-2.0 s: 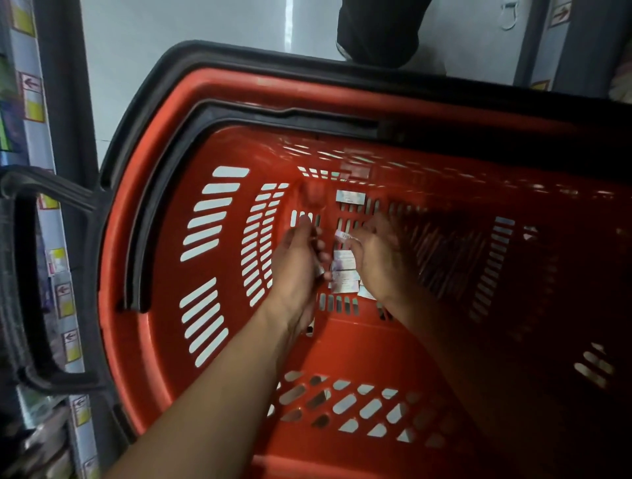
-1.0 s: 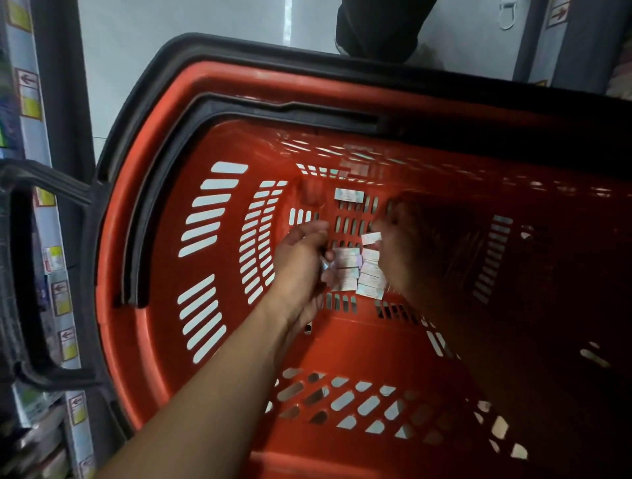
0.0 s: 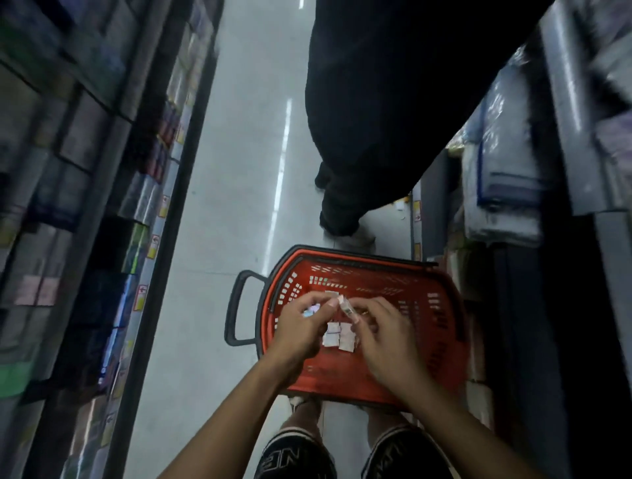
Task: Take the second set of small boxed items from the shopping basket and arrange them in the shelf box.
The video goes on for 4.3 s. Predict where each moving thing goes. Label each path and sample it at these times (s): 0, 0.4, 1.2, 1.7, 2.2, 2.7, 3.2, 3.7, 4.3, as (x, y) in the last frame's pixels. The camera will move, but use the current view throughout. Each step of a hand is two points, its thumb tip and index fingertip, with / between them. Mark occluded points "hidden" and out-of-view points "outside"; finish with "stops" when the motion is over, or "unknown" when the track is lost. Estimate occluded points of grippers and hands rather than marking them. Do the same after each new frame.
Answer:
bunch of small white boxed erasers: (311, 310) (327, 350) outside hidden hidden hidden hidden hidden hidden
small white boxed eraser: (348, 308) (393, 356) outside hidden hidden hidden hidden hidden hidden
left hand: (336, 298)/(343, 300) (370, 342)/(384, 351) unknown
right hand: (353, 313)/(346, 305) (394, 375)/(397, 351) unknown

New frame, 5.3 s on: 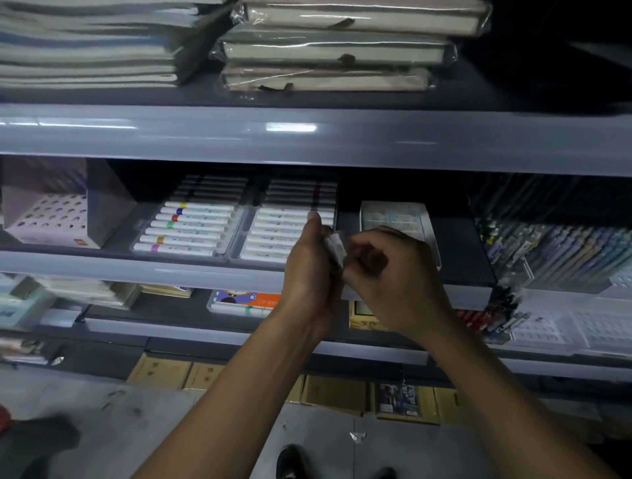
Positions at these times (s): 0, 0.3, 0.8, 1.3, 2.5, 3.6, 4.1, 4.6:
bunch of small white boxed erasers: (333, 247) (344, 254) (359, 264) (360, 263) (346, 248) hidden hidden (347, 228)
small white boxed eraser: (338, 249) (366, 232) (415, 236) (411, 248) hidden hidden hidden hidden
small white boxed eraser: hidden hidden hidden hidden (356, 244) (385, 251) hidden hidden
left hand: (317, 214)/(357, 237) (333, 220)/(339, 243) (371, 264)/(379, 266) (372, 263)/(380, 265) (336, 208)/(356, 231) (373, 258)/(379, 255) (369, 243)/(371, 254) (333, 199)/(362, 214)
right hand: (343, 260)/(342, 252) (370, 241)/(362, 224) (406, 247)/(417, 241) (409, 256)/(409, 250) (348, 263)/(363, 245) (385, 248)/(383, 249) (382, 235)/(382, 240) (351, 261)/(361, 240)

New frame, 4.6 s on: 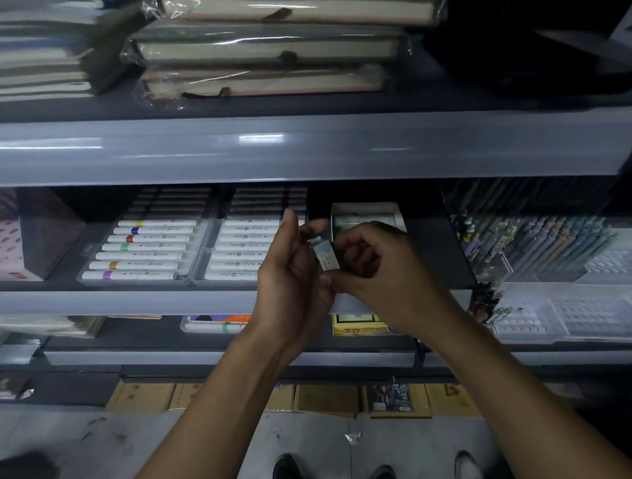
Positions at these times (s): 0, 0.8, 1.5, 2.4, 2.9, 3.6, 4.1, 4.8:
bunch of small white boxed erasers: (314, 243) (326, 276) (323, 275) (320, 242) (303, 228) hidden hidden hidden
small white boxed eraser: (326, 255) (383, 239) hidden hidden hidden hidden hidden hidden
small white boxed eraser: hidden hidden hidden hidden (362, 235) (361, 267) hidden hidden
left hand: (295, 213)/(330, 225) (341, 274)/(346, 275) (335, 275)/(342, 276) (336, 244)/(341, 235) (318, 225)/(321, 231) (338, 223)/(320, 243) (338, 222)/(321, 243) (320, 210)/(336, 211)
right hand: (321, 278)/(332, 254) (383, 247)/(384, 228) (389, 262)/(389, 262) (341, 262)/(340, 240) (368, 250)/(367, 234) (374, 266)/(364, 261) (362, 275)/(358, 279) (363, 255)/(358, 255)

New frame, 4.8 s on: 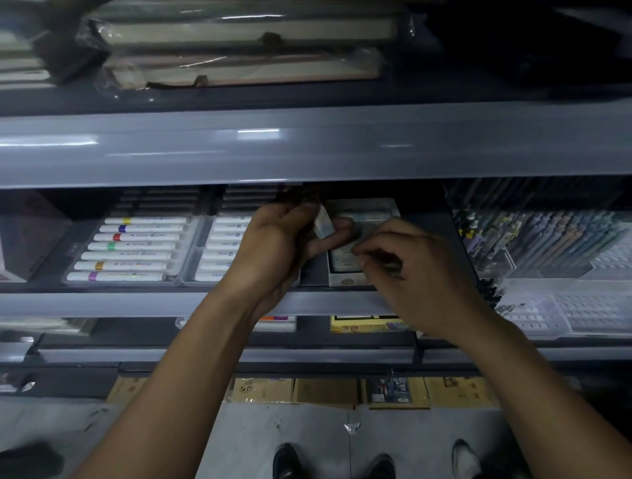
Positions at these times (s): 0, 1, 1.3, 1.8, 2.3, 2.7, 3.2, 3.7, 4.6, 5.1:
small white boxed eraser: (323, 222) (370, 235) (373, 252) (388, 263) (379, 271) hidden hidden hidden hidden hidden
left hand: (314, 208)/(332, 210) (332, 223)/(327, 224) (333, 235)/(319, 253) (331, 234)/(323, 254) (329, 235)/(322, 255) (328, 236)/(325, 257) (331, 232)/(319, 255) (317, 244)/(306, 259) outside outside
right hand: (361, 256)/(355, 255) (372, 240)/(368, 219) (378, 261)/(370, 238) (391, 269)/(376, 259) (382, 280)/(376, 270) (380, 280)/(383, 281) (383, 274)/(386, 277) (378, 272)/(377, 262) outside outside

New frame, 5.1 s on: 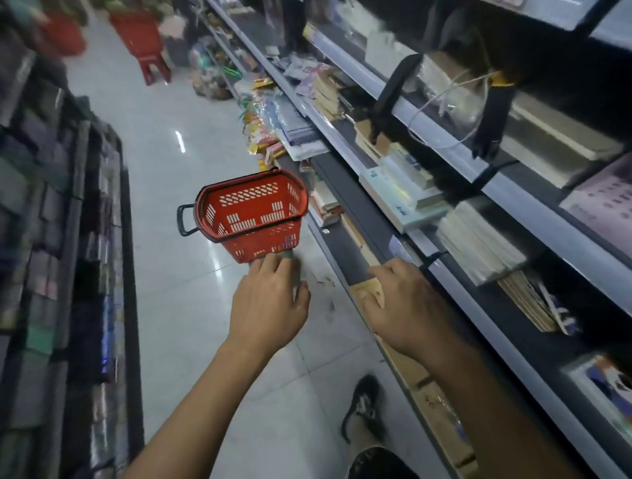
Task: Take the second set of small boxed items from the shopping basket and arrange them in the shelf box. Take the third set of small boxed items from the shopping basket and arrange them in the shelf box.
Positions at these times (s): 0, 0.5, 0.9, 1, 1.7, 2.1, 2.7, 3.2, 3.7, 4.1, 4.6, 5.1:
left hand: (306, 281)/(296, 264) (278, 187)/(270, 178) (235, 162)/(229, 164) (227, 158)/(221, 160) (233, 188)/(229, 189) (241, 219)/(242, 223) (245, 232)/(249, 235) (245, 241)/(251, 241) (249, 238)/(254, 238) (248, 238)/(252, 238) (240, 229)/(252, 228) (246, 233)/(250, 232)
right hand: (366, 287)/(369, 270) (310, 180)/(310, 173) (264, 162)/(266, 159) (257, 162)/(261, 160) (260, 195)/(260, 197) (253, 223)/(249, 223) (246, 232)/(246, 233) (267, 244)/(270, 242) (253, 236)/(255, 236) (269, 239)/(267, 238) (262, 233)/(263, 231) (268, 240)/(266, 240)

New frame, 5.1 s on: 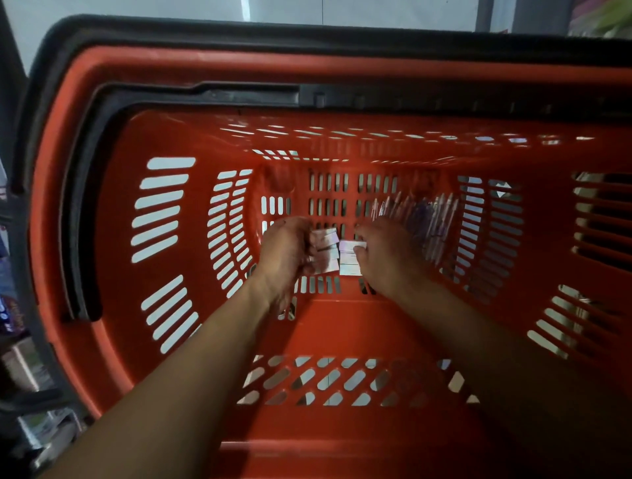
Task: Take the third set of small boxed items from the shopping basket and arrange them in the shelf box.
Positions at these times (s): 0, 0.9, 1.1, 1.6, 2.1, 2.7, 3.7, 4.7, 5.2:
small white boxed eraser: (350, 259) (350, 259) (350, 259) (350, 259) (350, 256) (373, 266) hidden hidden hidden
left hand: (307, 232)/(320, 226) (303, 229)/(318, 244) (301, 220)/(330, 239) (312, 235)/(318, 242) (333, 225)/(323, 231) (337, 242)/(335, 255) unknown
right hand: (362, 248)/(356, 237) (356, 246)/(355, 243) (345, 239)/(344, 234) (359, 246)/(352, 249) (365, 267)/(363, 259) (377, 276)/(378, 265) unknown

